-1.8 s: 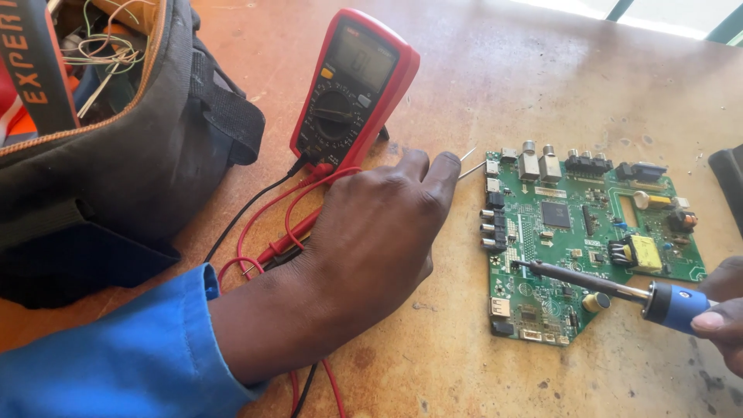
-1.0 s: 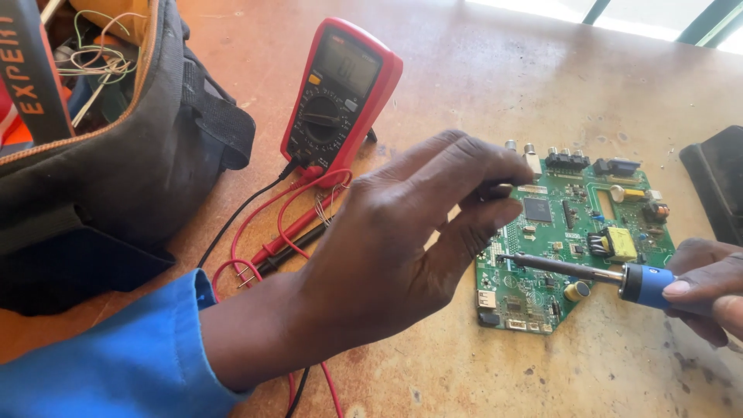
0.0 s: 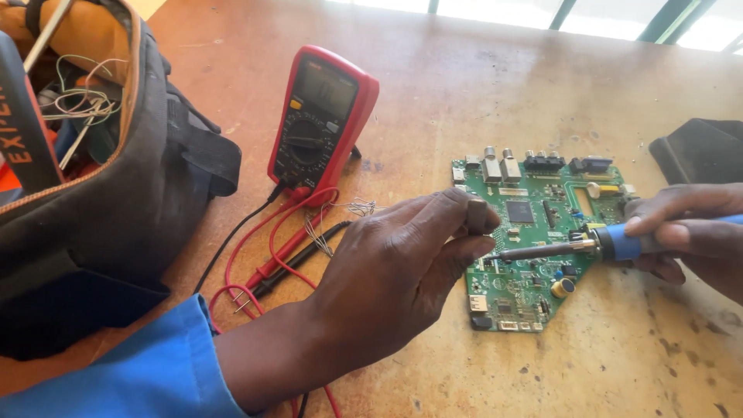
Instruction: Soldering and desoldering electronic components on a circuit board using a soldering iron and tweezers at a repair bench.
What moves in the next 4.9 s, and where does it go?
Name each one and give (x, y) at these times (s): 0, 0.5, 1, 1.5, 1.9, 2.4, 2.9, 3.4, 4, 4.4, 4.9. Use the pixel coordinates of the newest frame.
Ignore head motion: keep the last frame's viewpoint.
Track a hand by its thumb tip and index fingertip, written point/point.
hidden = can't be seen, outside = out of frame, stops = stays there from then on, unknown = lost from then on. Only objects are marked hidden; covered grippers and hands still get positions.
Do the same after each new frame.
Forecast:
metal tweezers: (477, 219) (476, 222) (476, 225) (481, 232) (472, 221) (472, 221) (471, 220) (471, 227) (475, 232) (473, 233) (474, 242)
left hand: (489, 241)/(480, 231) (483, 242)/(476, 234) (484, 242)/(479, 234) (491, 256)/(478, 244) (484, 245)/(470, 239) (482, 248)/(473, 233) (482, 247)/(473, 234) (481, 253)/(467, 243) (491, 260)/(472, 247) (491, 265)/(474, 249) (497, 272)/(485, 248)
right hand: (670, 237)/(632, 234) (648, 242)/(607, 234) (655, 255)/(611, 237) (656, 256)/(611, 234) (659, 256)/(613, 234) (661, 256)/(612, 234) (660, 255)/(612, 233) (648, 255)/(613, 236) stops

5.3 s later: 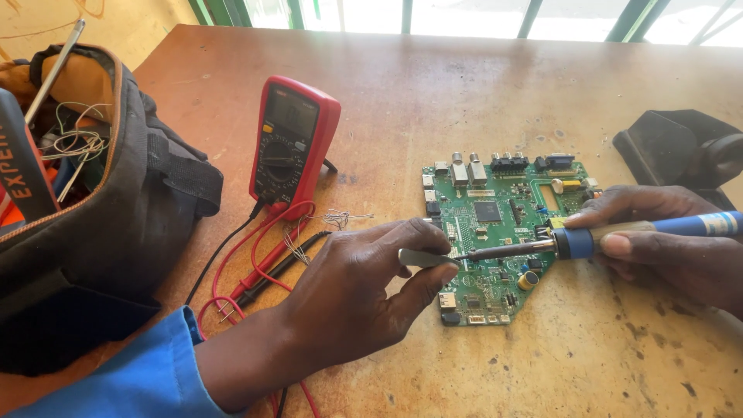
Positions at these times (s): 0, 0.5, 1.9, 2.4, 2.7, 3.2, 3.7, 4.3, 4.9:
metal tweezers: (427, 259) (433, 278) (409, 259) (418, 237) (430, 222) (442, 183) stops
left hand: (451, 273)/(443, 256) (453, 284)/(452, 270) (435, 255)/(439, 251) (435, 245)/(427, 224) (445, 235)/(438, 220) (456, 210)/(457, 195) stops
right hand: (608, 242)/(575, 230) (610, 243)/(575, 229) (618, 239)/(580, 230) (616, 239)/(580, 229) (614, 239)/(577, 228) (613, 240)/(579, 230) (619, 235)/(580, 227) stops

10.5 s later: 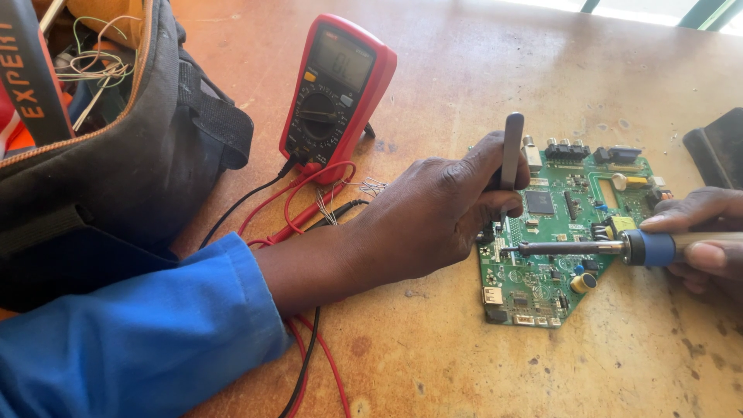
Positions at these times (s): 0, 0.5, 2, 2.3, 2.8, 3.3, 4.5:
metal tweezers: (509, 171) (510, 171) (511, 173) (514, 179) (517, 207) (525, 232) (518, 229)
left hand: (514, 205)/(520, 176) (514, 204)/(518, 179) (515, 204)/(520, 178) (516, 210)/(526, 175) (522, 237)/(529, 203) (536, 260)/(526, 238) (529, 252)/(522, 241)

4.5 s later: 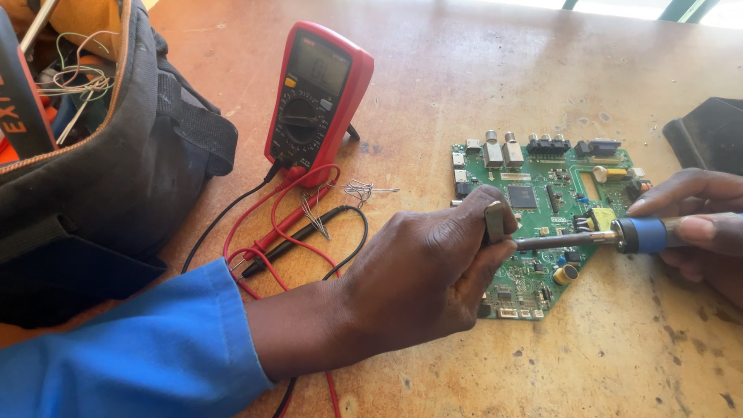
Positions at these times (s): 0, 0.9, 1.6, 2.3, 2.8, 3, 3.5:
blue-handled soldering iron: (642, 235) (644, 232) (645, 232) (650, 226) (742, 171) outside outside
metal tweezers: (496, 226) (485, 214) (510, 237) (524, 253) (521, 240) (610, 223) outside
left hand: (507, 249)/(500, 238) (510, 249)/(501, 227) (519, 261)/(513, 245) (532, 274)/(527, 246) (553, 260)/(539, 254) (642, 258)/(630, 243) outside
right hand: (682, 227)/(635, 218) (684, 225)/(637, 216) (682, 223)/(639, 215) (689, 216)/(642, 211) outside/(739, 158) outside outside

